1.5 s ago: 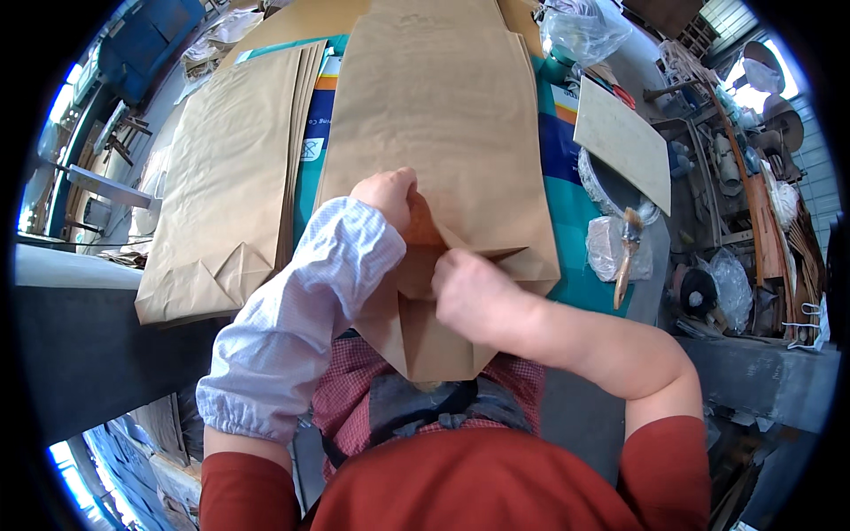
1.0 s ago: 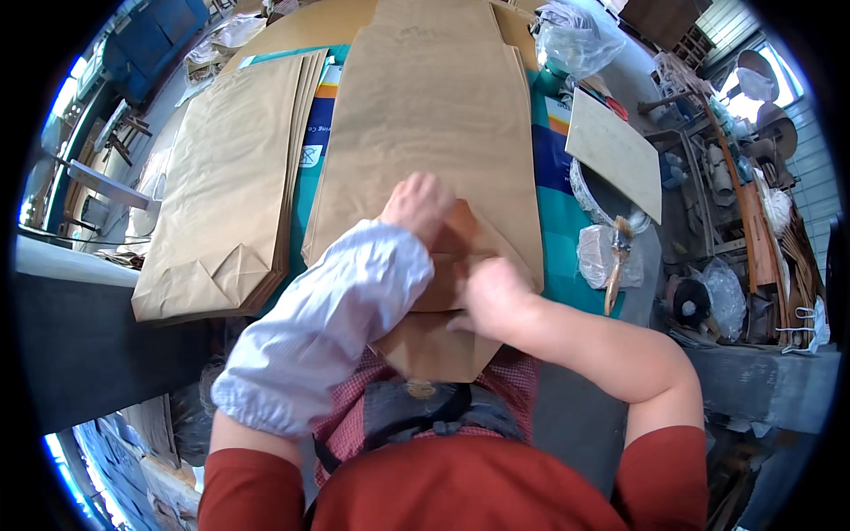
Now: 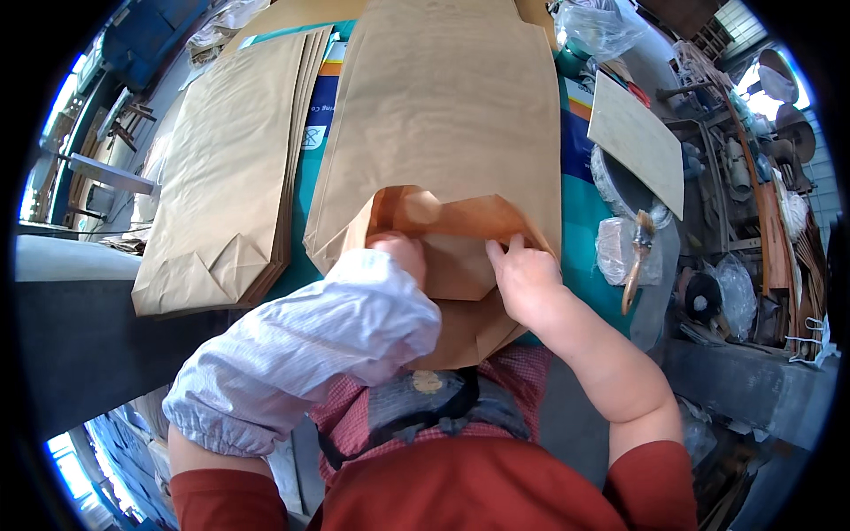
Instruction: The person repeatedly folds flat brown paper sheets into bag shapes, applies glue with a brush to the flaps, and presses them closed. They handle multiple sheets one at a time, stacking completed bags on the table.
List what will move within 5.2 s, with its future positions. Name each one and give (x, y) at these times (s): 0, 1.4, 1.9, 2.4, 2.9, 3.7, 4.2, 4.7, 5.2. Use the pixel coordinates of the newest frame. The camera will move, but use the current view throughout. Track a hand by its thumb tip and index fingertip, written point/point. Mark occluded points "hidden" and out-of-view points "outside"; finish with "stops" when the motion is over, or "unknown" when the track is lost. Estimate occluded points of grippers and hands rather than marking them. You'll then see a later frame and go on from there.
brown paper bag: (438, 153) (462, 160) (464, 151) (468, 147) (444, 155) (446, 153) (444, 158) (444, 158) (452, 154)
wooden-handled glue brush: (639, 255) (648, 269) (670, 207) (688, 218) (450, 268) (476, 268) (524, 269) (526, 272) (541, 195)
left hand: (399, 267)/(395, 254) (397, 283)/(390, 263) (376, 319)/(374, 304) (403, 319)/(407, 217) (420, 318)/(415, 210) (390, 313)/(383, 277) (397, 267)/(392, 262) (409, 248)/(397, 240) (427, 245)/(422, 251)
right hand: (526, 289)/(513, 248) (648, 273)/(646, 257) (668, 199)/(665, 201) (705, 214)/(697, 208) (437, 256)/(435, 260) (482, 282)/(471, 266) (530, 256)/(525, 262) (509, 265)/(512, 271) (569, 204)/(547, 185)

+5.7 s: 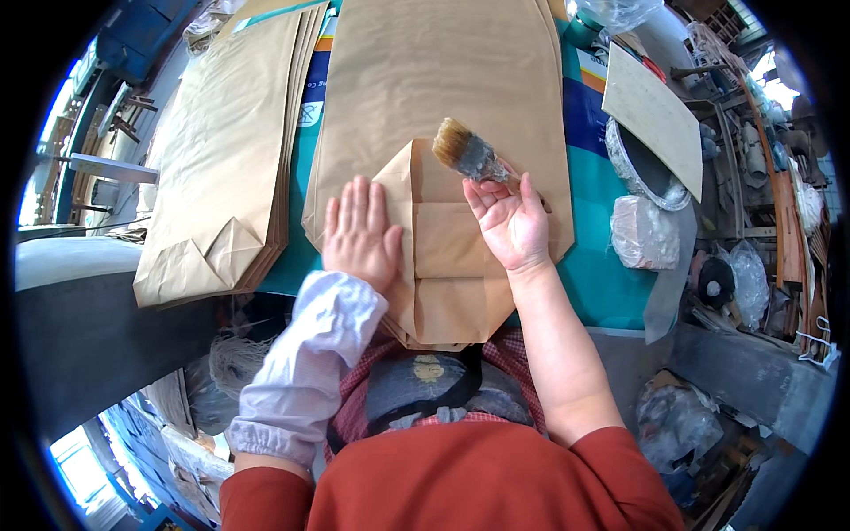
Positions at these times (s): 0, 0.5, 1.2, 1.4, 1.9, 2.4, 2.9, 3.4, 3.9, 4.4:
wooden-handled glue brush: (491, 167) (466, 236) (485, 372) (461, 364) (462, 376) (488, 375) (522, 152) (439, 149) (650, 234) (652, 234)
left hand: (394, 229)/(372, 184) (408, 253)/(403, 202) (412, 247)/(406, 195) (402, 233)/(405, 196) (406, 227)/(411, 200) (402, 230)/(408, 202) (401, 238)/(409, 209) (401, 240)/(392, 221) (381, 237)/(379, 219) (360, 220)/(369, 209)
right hand: (531, 174)/(495, 159) (495, 224)/(471, 216) (484, 382)/(482, 369) (456, 372)/(446, 354) (469, 385)/(462, 375) (489, 378)/(488, 367) (513, 147)/(514, 148) (434, 144)/(436, 141) (653, 254)/(649, 234) (529, 220)/(527, 214)

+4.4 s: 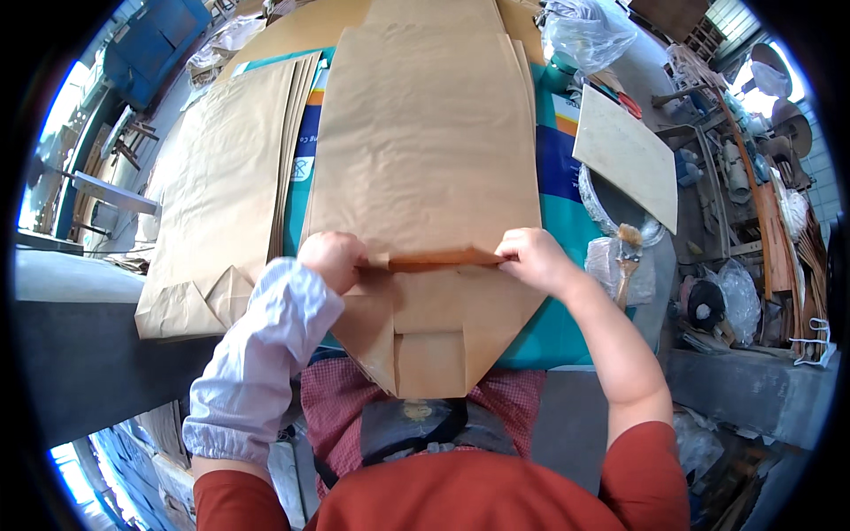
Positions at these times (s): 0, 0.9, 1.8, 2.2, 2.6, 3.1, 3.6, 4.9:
brown paper bag: (425, 179) (420, 187) (421, 185) (419, 180) (415, 183) (420, 183) (417, 152) (223, 192)
brown paper bag: hidden hidden (409, 365) (409, 365) (409, 365) (409, 365) (409, 365) (421, 186)
left hand: (347, 270)/(355, 260) (362, 358)/(378, 336) (380, 278)/(362, 274) (455, 332)/(427, 267) (420, 332)/(391, 268) (405, 332)/(399, 267) (428, 283)/(426, 263) (374, 252)/(357, 231)
right hand: (504, 266)/(501, 261) (494, 347)/(492, 335) (460, 271)/(493, 285) (452, 293)/(465, 269) (438, 328)/(449, 267) (421, 339)/(434, 275) (486, 304)/(505, 253) (475, 267)/(497, 239)

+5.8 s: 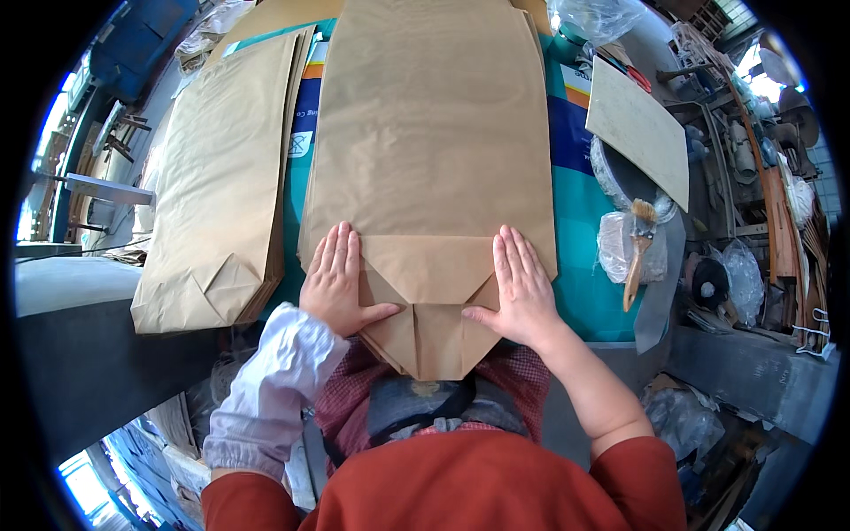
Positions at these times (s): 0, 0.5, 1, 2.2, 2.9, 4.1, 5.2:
brown paper bag: (429, 157) (453, 157) (459, 159) (411, 170) (422, 174) (427, 155) (485, 137)
wooden-handled glue brush: (637, 250) (637, 250) (637, 250) (637, 250) (637, 250) (637, 250) (651, 204)
left hand: (385, 301)/(353, 232) (410, 217)/(382, 187) (407, 216)/(392, 192) (400, 189)/(409, 175) (408, 289)/(404, 278) (386, 265)/(376, 263) (391, 319)/(378, 231)
right hand: (470, 307)/(498, 234) (510, 226)/(509, 210) (422, 228)/(410, 213) (433, 230)/(436, 212) (462, 295)/(454, 258) (487, 265)/(496, 261) (649, 215)/(648, 203)

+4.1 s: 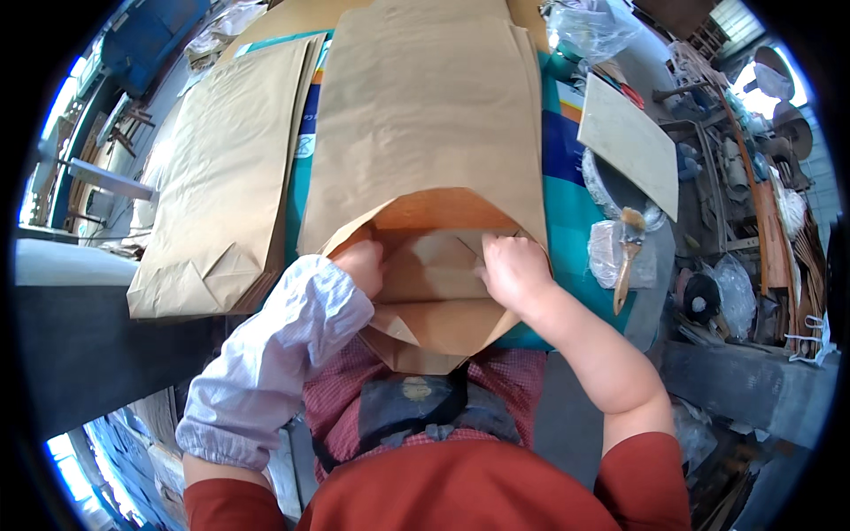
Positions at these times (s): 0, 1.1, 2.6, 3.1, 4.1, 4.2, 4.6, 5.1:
brown paper bag: (425, 159) (441, 151) (412, 164) (415, 164) (421, 157) (422, 160) (418, 163) (411, 162)
wooden-handled glue brush: (628, 255) (640, 211) (493, 272) (532, 244) (542, 193) (493, 196) (469, 200) (450, 229)
left hand: (380, 268)/(371, 266) (385, 318)/(375, 230) (371, 325)/(358, 293) (380, 282)/(374, 275) (411, 253)/(405, 253) (411, 263)/(405, 259) (372, 244)/(348, 204) (386, 278)/(384, 229)
right hand: (479, 269)/(488, 265) (637, 221)/(636, 211) (500, 287)/(487, 265) (545, 239)/(537, 235) (562, 196)/(541, 182) (522, 205)/(495, 190) (506, 203)/(471, 190) (473, 226)/(444, 221)

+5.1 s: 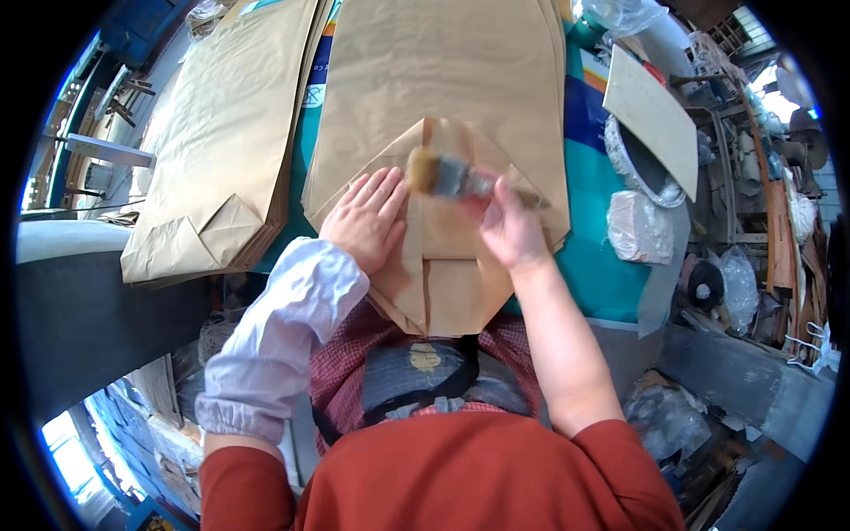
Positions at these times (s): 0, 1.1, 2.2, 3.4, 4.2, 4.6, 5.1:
brown paper bag: (438, 113) (439, 113) (444, 116) (459, 118) (443, 122) stops
wooden-handled glue brush: (475, 185) (429, 310) (546, 168) (661, 235) (652, 232) stops
left hand: (403, 232)/(403, 181) (405, 208)/(416, 182) (402, 216)/(414, 186) (391, 221)/(394, 194) (369, 216)/(379, 195) (371, 280)/(400, 243) (384, 261)/(378, 249)
right hand: (500, 183)/(469, 176) (432, 313)/(420, 297) (537, 162)/(533, 161) (658, 249)/(657, 228) (531, 227)/(519, 209) (543, 269)/(527, 254) (515, 263)/(523, 258)

